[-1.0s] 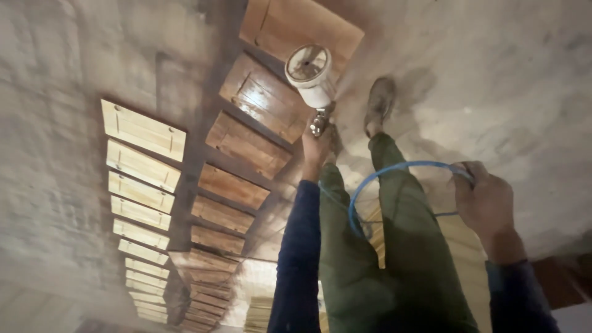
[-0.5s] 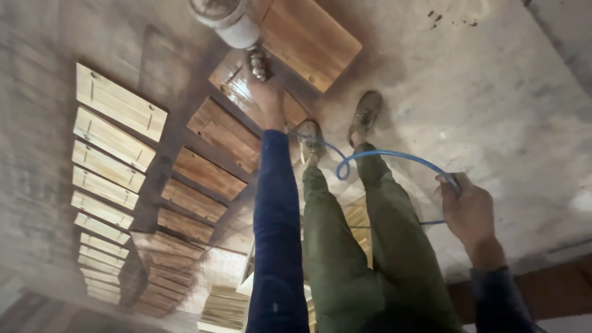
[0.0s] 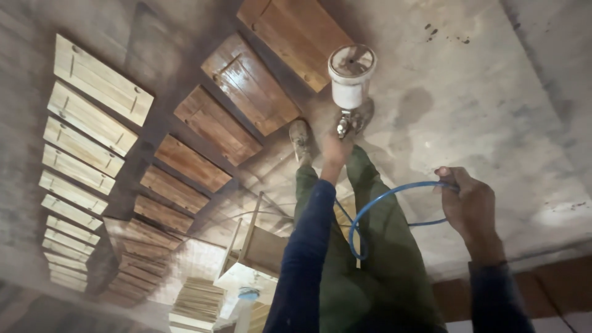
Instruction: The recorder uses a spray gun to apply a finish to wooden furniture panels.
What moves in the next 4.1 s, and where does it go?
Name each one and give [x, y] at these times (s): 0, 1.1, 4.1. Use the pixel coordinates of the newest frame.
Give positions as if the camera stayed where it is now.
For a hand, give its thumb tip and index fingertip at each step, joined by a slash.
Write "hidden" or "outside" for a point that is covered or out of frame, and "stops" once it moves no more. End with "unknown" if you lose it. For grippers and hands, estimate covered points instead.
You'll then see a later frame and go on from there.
spray gun with white cup: [350, 90] [235, 88] [283, 239]
blue air hose: [385, 194] [366, 199] [501, 153]
left hand: [352, 127]/[342, 111] [264, 113]/[254, 107] [313, 258]/[301, 251]
right hand: [446, 177]/[440, 170] [419, 189]/[413, 186] [530, 225]/[529, 220]

